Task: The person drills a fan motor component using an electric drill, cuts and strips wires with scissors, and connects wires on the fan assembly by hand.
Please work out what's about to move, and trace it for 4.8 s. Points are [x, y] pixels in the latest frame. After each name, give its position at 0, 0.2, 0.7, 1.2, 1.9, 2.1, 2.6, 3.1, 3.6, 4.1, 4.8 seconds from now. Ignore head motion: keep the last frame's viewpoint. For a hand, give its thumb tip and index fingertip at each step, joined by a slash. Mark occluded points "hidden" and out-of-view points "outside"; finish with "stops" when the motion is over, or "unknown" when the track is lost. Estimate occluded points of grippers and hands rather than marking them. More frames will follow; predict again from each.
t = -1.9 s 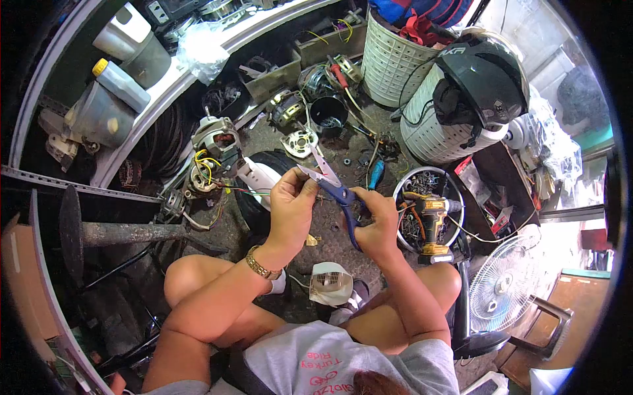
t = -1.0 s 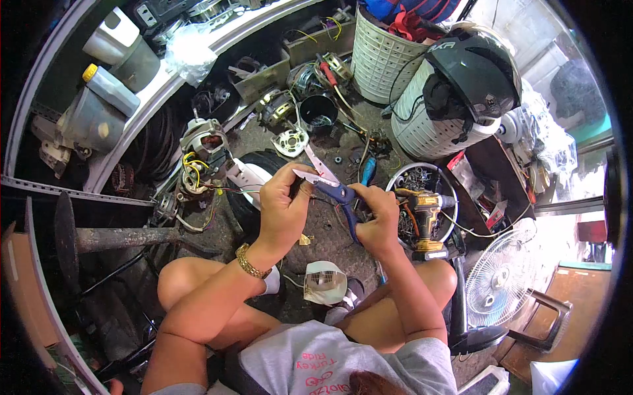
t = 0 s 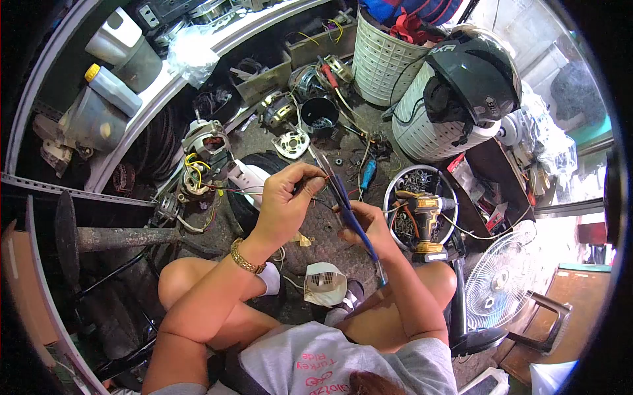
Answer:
blue-handled scissors: [343, 200] [361, 189] [373, 178] [344, 191] [340, 193] [339, 193] [340, 193] [343, 194] [349, 206] [360, 209] [353, 220]
red, green and white motor wires: [238, 192] [239, 193] [247, 191] [237, 190] [236, 190] [237, 190] [237, 191] [238, 191] [239, 189] [301, 148] hidden
left hand: [322, 180]/[323, 182] [323, 183]/[326, 181] [333, 205]/[340, 202] [317, 178]/[318, 171] [319, 185]/[318, 178] [317, 185]/[317, 179] [315, 184]/[320, 180] [317, 187]/[323, 180] [325, 186]/[326, 179] [302, 150]/[308, 135] [279, 127]/[285, 111]
right hand: [340, 234]/[335, 209] [355, 235]/[336, 208] [343, 210]/[353, 183] [343, 220]/[355, 188] [349, 214]/[354, 190] [350, 212]/[353, 191] [349, 215]/[352, 189] [351, 217]/[355, 192] [342, 240]/[333, 214] [365, 225]/[372, 211] [360, 234]/[370, 219]

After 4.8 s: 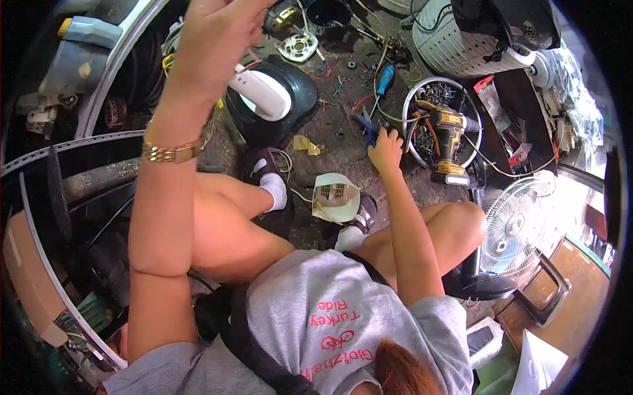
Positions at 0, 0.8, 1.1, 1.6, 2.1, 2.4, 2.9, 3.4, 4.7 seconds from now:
blue-handled scissors: [368, 128] [361, 136] [363, 137] [363, 139] [362, 134] [364, 140] stops
fan stand with motor and black base: [247, 86] [240, 83] [240, 82] [137, 121] [69, 153] [74, 150] [84, 131] [128, 103] [195, 71]
white plastic motor cover: [335, 197] [335, 197] [335, 197] [335, 197] [335, 197] [335, 197] [335, 197] [337, 193] [317, 171]
white power cord: [285, 173] [285, 173] [285, 173] [285, 173] [285, 173] [285, 173] [270, 162] [291, 198] [290, 180]
left hand: outside [246, 76]/[224, 64] [236, 64]/[233, 63] [100, 100]/[93, 78] [28, 155]/[26, 142] [22, 167]/[23, 152] [27, 161]/[29, 139] [107, 107]/[82, 90] [184, 82]/[155, 53]
right hand: [375, 144]/[387, 128] [358, 159]/[363, 142] [361, 162]/[366, 146] [361, 150]/[366, 137] [347, 145]/[351, 133] [298, 158]/[299, 154] [280, 165]/[280, 157] [322, 244]/[322, 239] [298, 72]/[303, 55]

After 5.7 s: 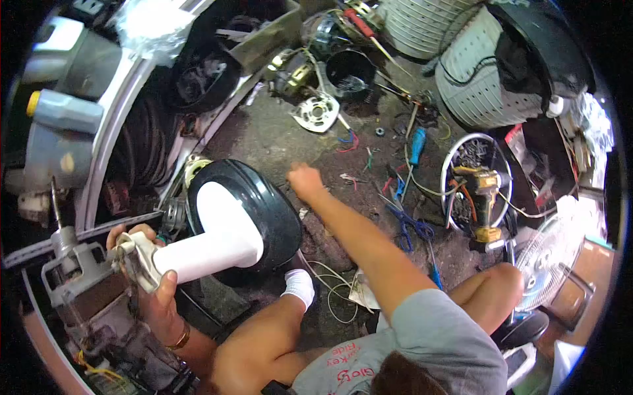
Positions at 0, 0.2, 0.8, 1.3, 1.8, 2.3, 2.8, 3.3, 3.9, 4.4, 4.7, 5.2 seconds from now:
fan stand with motor and black base: [190, 257] [196, 259] [239, 175] [236, 170] stops
red, green and white motor wires: hidden hidden hidden hidden [248, 231] [220, 217] [194, 202] [201, 219] stops
small black capacitor: [398, 125] [398, 125] [398, 125] [398, 125] [398, 125] [398, 125] [398, 125] [393, 140] [349, 205] [346, 214] [344, 215] [328, 224]
small dark capacitor with leads: hidden hidden [397, 178] [378, 190] [381, 198] [409, 203] hidden hidden hidden hidden hidden hidden
left hand: [173, 276]/[121, 225] [174, 276]/[119, 218] [230, 169]/[205, 131] [226, 162]/[217, 141] [241, 237]/[236, 204] [162, 212]/[132, 202] [267, 222]/[251, 190] [302, 243]/[303, 230] [355, 208]/[362, 196] [351, 224]/[357, 205] [351, 226]/[354, 204] [336, 228]/[337, 193]
right hand: [292, 181]/[293, 178] [296, 180]/[297, 176] [399, 185]/[405, 179] [393, 198]/[397, 195] [398, 206]/[402, 202] [409, 206]/[411, 197] [395, 138]/[400, 143] [400, 138]/[401, 148] [400, 188]/[398, 173] [366, 186]/[359, 199] [373, 179]/[363, 195] [327, 217]/[327, 212]

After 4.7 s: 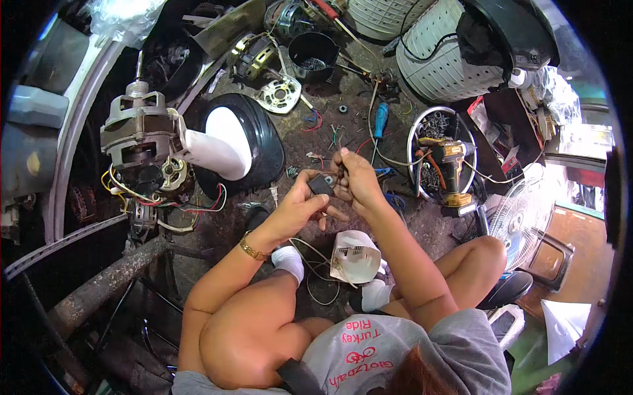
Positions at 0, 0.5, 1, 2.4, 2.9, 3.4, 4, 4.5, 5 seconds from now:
blue-handled scissors: [391, 201] [391, 201] [391, 201] [332, 199] [308, 190] [294, 186] [250, 185] [240, 197] [257, 189]
small black capacitor: [319, 185] [304, 195] [294, 191] [274, 175] [260, 185] [245, 181] [224, 188] [229, 198] [241, 189]
left hand: [327, 195]/[327, 174] [311, 200]/[309, 165] [305, 189]/[308, 188] [291, 169]/[283, 155] [273, 174]/[270, 172] [256, 170]/[255, 169] [230, 177]/[229, 174] [243, 187]/[236, 184] [253, 181]/[249, 181]
right hand: [344, 148]/[336, 165] [302, 189]/[301, 185] [384, 214]/[387, 206] [342, 229]/[349, 198] [340, 208]/[340, 189] [327, 204]/[322, 185] [303, 190]/[295, 163] [300, 200]/[291, 172] [311, 191]/[303, 169]

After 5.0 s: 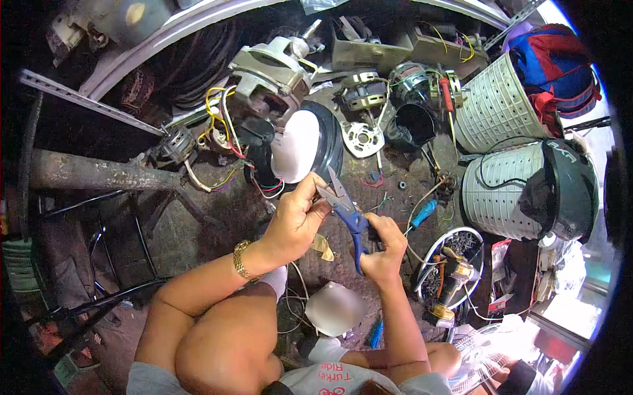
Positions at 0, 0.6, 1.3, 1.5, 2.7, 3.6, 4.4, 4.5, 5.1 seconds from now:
blue-handled scissors: [350, 215] [352, 216] [353, 226] [373, 202] [372, 173] [346, 208] [345, 207] [345, 208] [350, 214]
left hand: [329, 201]/[325, 198] [334, 201]/[340, 198] [331, 203]/[332, 205] [329, 207]/[328, 207] [327, 209]/[324, 207] [327, 191]/[325, 190] [321, 193]/[322, 190] [322, 195]/[322, 191] [319, 201]/[327, 197]
right hand: [357, 239]/[366, 218] [364, 237]/[368, 216] [341, 266]/[335, 236] [346, 241]/[355, 214] [338, 199]/[358, 169] [345, 237]/[359, 211] [347, 237]/[361, 209] [349, 237]/[362, 210] [362, 236]/[367, 212]

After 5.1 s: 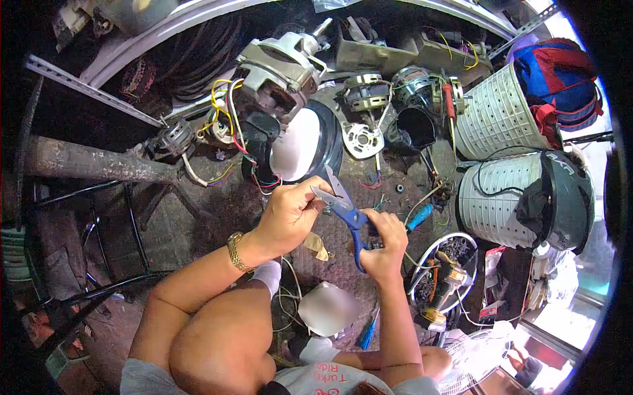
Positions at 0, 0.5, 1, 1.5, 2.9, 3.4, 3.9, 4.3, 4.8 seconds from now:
blue-handled scissors: [350, 214] [349, 227] [355, 223] [356, 259] [301, 294] stops
red, green and white motor wires: [248, 156] [248, 156] [248, 156] [248, 156] [246, 146] [253, 114] [233, 138] [224, 139] [224, 139]
small black capacitor: [310, 202] [318, 202] [315, 210] [258, 209] [192, 114] [209, 134] [204, 145] [291, 214] [308, 157]
left hand: [320, 201]/[328, 196] [326, 202]/[330, 200] [327, 210]/[326, 207] [268, 203]/[272, 206] [219, 101]/[219, 103] [236, 128]/[233, 126] [213, 146]/[208, 126] [298, 211]/[308, 207] [308, 163]/[318, 156]
right hand: [360, 238]/[366, 213] [341, 251]/[348, 229] [360, 259]/[333, 240] [367, 281]/[375, 258] [249, 124]/[250, 104] [248, 120]/[242, 103] [284, 117]/[280, 92] [297, 128]/[301, 126] [315, 130]/[315, 129]

